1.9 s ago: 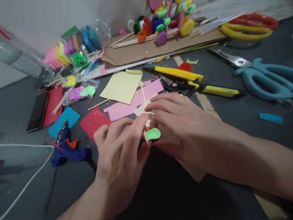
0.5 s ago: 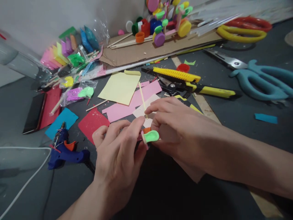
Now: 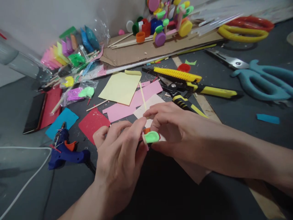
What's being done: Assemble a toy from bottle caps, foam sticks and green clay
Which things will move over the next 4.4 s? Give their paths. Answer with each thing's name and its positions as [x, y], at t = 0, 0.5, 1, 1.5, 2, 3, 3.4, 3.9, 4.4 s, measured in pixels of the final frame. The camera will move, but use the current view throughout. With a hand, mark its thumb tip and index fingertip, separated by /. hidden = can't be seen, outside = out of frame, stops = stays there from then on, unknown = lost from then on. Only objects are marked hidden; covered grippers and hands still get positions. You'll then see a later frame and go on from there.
pink toy scooter with green clay and bottle cap wheels: [144, 137] [144, 137] [145, 137] [146, 137] [140, 135] [137, 141] [146, 149] [141, 146] [140, 147]
left hand: [139, 135]/[146, 121] [139, 134]/[148, 121] [140, 135]/[148, 122] [139, 133]/[144, 120] [134, 132]/[143, 117] [130, 139]/[146, 130] [140, 144]/[149, 134] [136, 147]/[145, 133] [134, 142]/[146, 130]
right hand: [149, 140]/[156, 139] [152, 136]/[154, 136] [150, 139]/[153, 136] [151, 141]/[147, 130] [145, 149]/[149, 133] [196, 73]/[197, 77] [191, 83]/[192, 82] [155, 157]/[155, 145] [150, 151]/[153, 148]

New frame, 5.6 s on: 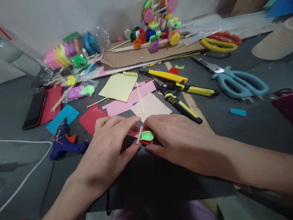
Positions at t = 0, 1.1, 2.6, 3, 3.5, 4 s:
right hand: [148, 142]/[149, 136] [151, 135]/[150, 131] [147, 135]/[149, 135] [146, 136]/[147, 136] [152, 132]/[151, 132] [149, 130]/[151, 135]

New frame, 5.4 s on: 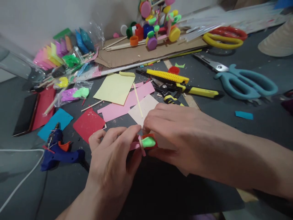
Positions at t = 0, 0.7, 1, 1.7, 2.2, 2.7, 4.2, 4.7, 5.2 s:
pink toy scooter with green clay and bottle cap wheels: [138, 145] [135, 140] [137, 140] [125, 141] [127, 128] [137, 130] [130, 144] [138, 146] [137, 146]
left hand: [131, 142]/[140, 129] [128, 138]/[141, 125] [116, 140]/[131, 130] [119, 186]/[123, 189] [126, 153]/[128, 138] [130, 133]/[155, 125] [151, 141]/[157, 133] [154, 148]/[154, 127] [157, 146]/[159, 130]
right hand: [147, 145]/[151, 141] [149, 143]/[149, 140] [147, 150]/[144, 139] [136, 156]/[133, 149] [140, 146]/[135, 138] [147, 158]/[143, 142] [161, 147]/[159, 147] [165, 136]/[161, 145] [174, 135]/[166, 135]

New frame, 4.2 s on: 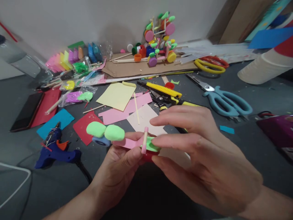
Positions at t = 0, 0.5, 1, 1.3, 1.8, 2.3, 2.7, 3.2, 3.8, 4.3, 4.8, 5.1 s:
pink toy scooter with green clay and bottle cap wheels: [128, 143] [134, 146] [134, 145] [132, 144] [133, 144] [132, 143] [133, 143] [134, 144] [132, 145] [134, 147] [132, 144] [142, 148]
left hand: [145, 142]/[150, 136] [148, 148]/[148, 131] [150, 147]/[152, 134] [148, 143]/[156, 138] [149, 145]/[157, 141] [150, 144]/[155, 136] [151, 144]/[151, 134] [146, 148]/[154, 162] [145, 147]/[154, 162] [151, 144]/[159, 131] [145, 144]/[159, 146] [147, 149]/[170, 149]
right hand: [153, 147]/[152, 146] [157, 139]/[154, 147] [164, 138]/[158, 137] [155, 159]/[157, 139] [151, 156]/[155, 149] [150, 163]/[150, 142] [150, 158]/[151, 144] [154, 145]/[153, 143] [152, 144]/[152, 141] [152, 145]/[153, 143] [152, 150]/[148, 138] [160, 133]/[151, 134]

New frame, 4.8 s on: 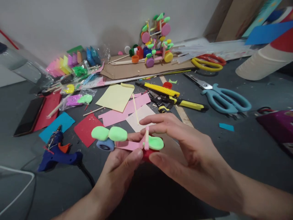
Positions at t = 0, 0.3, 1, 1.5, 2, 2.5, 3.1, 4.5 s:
pink toy scooter with green clay and bottle cap wheels: [130, 144] [139, 148] [139, 147] [144, 151] [144, 148] [141, 145] [145, 149] [144, 149]
left hand: [143, 144]/[157, 145] [145, 148]/[166, 148] [137, 142]/[148, 179] [138, 145]/[153, 182] [129, 137]/[158, 156] [138, 144]/[153, 164] [144, 146]/[155, 167] [142, 148]/[159, 164]
right hand: [149, 149]/[145, 138] [157, 133]/[149, 134] [147, 152]/[148, 146] [149, 160]/[147, 157] [149, 158]/[146, 153] [152, 154]/[143, 145] [154, 153]/[144, 161] [152, 156]/[147, 163]

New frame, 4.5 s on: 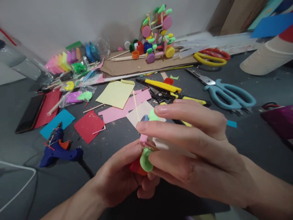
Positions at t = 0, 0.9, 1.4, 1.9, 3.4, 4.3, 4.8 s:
pink toy scooter with green clay and bottle cap wheels: [145, 144] [140, 140] [140, 139] [138, 137] [141, 143] [141, 145] [141, 140]
left hand: [142, 143]/[159, 159] [144, 143]/[161, 141] [145, 145]/[165, 142] [140, 141]/[164, 143] [140, 140]/[166, 166] [144, 142]/[167, 166] [145, 143]/[154, 152]
right hand: [152, 151]/[148, 158] [156, 149]/[150, 149] [159, 152]/[146, 147] [171, 137]/[163, 141] [147, 143]/[140, 148] [152, 147]/[147, 148] [155, 146]/[154, 144]

